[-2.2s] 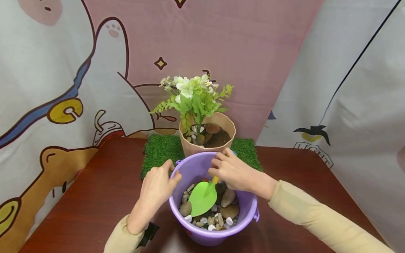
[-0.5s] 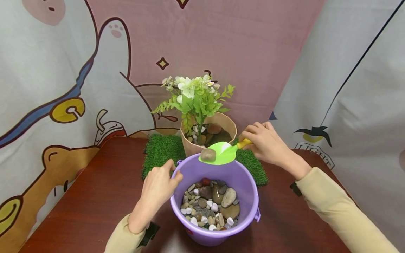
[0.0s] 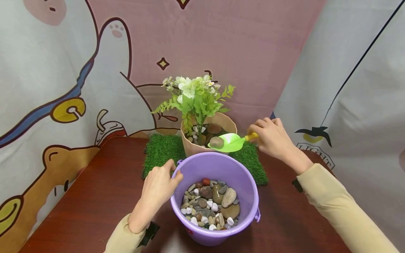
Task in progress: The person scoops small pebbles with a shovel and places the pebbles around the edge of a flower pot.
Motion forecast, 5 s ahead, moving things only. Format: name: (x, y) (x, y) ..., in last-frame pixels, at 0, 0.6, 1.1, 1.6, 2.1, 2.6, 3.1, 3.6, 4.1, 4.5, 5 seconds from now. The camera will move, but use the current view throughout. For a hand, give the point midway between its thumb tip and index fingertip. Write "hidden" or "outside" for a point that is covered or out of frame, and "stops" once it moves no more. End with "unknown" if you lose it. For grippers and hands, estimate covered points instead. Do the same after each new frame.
green toy shovel with yellow handle: (239, 141) (235, 136) (235, 134) (235, 132) (236, 131) (237, 138) (223, 159) (221, 180) (219, 186) (212, 187) (211, 189)
oval gray-brown stone: (216, 143) (214, 136) (214, 136) (205, 142) hidden hidden hidden hidden hidden hidden hidden
right hand: (255, 138) (251, 132) (250, 130) (253, 125) (255, 127) (256, 132) (241, 151) (231, 172) (226, 178) (219, 179) (221, 180)

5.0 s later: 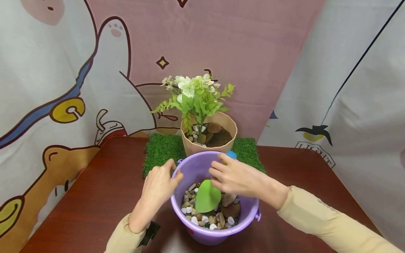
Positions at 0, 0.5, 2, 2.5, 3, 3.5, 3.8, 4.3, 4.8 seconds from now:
green toy shovel with yellow handle: (211, 188) (215, 197) (210, 195) (206, 194) (206, 192) (207, 190) (209, 186) (211, 183) (219, 170)
scoop of small white and gray pebbles: hidden hidden (194, 208) (190, 208) (190, 208) (190, 208) (191, 202) (193, 197) (201, 181)
right hand: (221, 179) (225, 182) (220, 182) (220, 180) (219, 180) (219, 178) (221, 176) (224, 173) (234, 163)

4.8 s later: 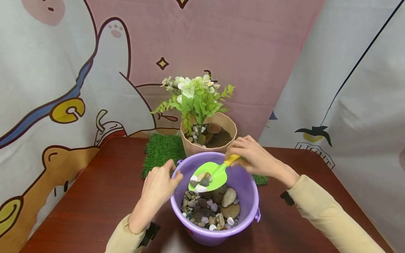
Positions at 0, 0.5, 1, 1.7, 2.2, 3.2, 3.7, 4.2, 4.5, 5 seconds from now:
green toy shovel with yellow handle: (219, 170) (235, 149) (242, 139) (245, 134) (245, 131) (245, 129) (245, 129) (241, 130) (235, 138) (226, 163)
scoop of small white and gray pebbles: (201, 181) (215, 152) (222, 141) (226, 135) (230, 132) hidden hidden hidden hidden hidden
right hand: (233, 164) (250, 145) (258, 137) (261, 131) (263, 128) (265, 127) (264, 127) (262, 127) (256, 132) (241, 152)

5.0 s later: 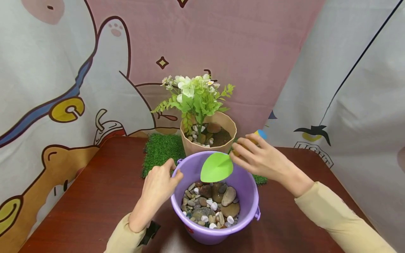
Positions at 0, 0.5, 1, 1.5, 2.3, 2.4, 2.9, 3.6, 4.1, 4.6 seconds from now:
green toy shovel with yellow handle: (226, 162) (221, 178) (221, 185) (216, 189) (214, 193) (214, 193) (212, 189) (212, 193) (214, 182) (211, 179)
right hand: (241, 151) (231, 169) (230, 175) (228, 179) (226, 182) (227, 182) (228, 181) (226, 184) (227, 177) (223, 176)

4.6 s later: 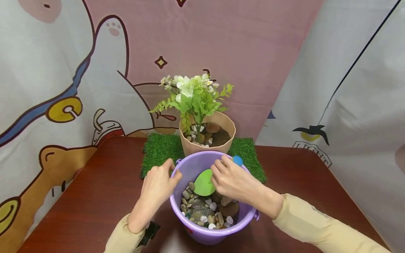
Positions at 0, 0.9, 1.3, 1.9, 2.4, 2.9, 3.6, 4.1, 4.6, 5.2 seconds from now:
green toy shovel with yellow handle: (210, 179) (215, 180) (209, 184) (210, 179) (216, 172) (221, 167) (221, 168) (215, 168) (214, 174) (211, 182)
right hand: (222, 176) (229, 173) (226, 178) (226, 174) (235, 167) (238, 160) (234, 162) (226, 165) (223, 167) (226, 175)

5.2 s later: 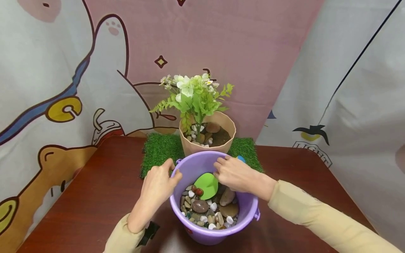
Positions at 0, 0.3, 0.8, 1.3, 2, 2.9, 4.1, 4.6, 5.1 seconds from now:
green toy shovel with yellow handle: (211, 182) (208, 189) (210, 194) (210, 189) (225, 167) (245, 138) (245, 128) (231, 149) (219, 170)
scoop of red and pale pebbles: (196, 192) (193, 199) (193, 201) (191, 198) (203, 170) (226, 138) hidden hidden hidden
right hand: (226, 175) (222, 182) (221, 188) (225, 182) (242, 165) (265, 136) (265, 126) (251, 141) (231, 163)

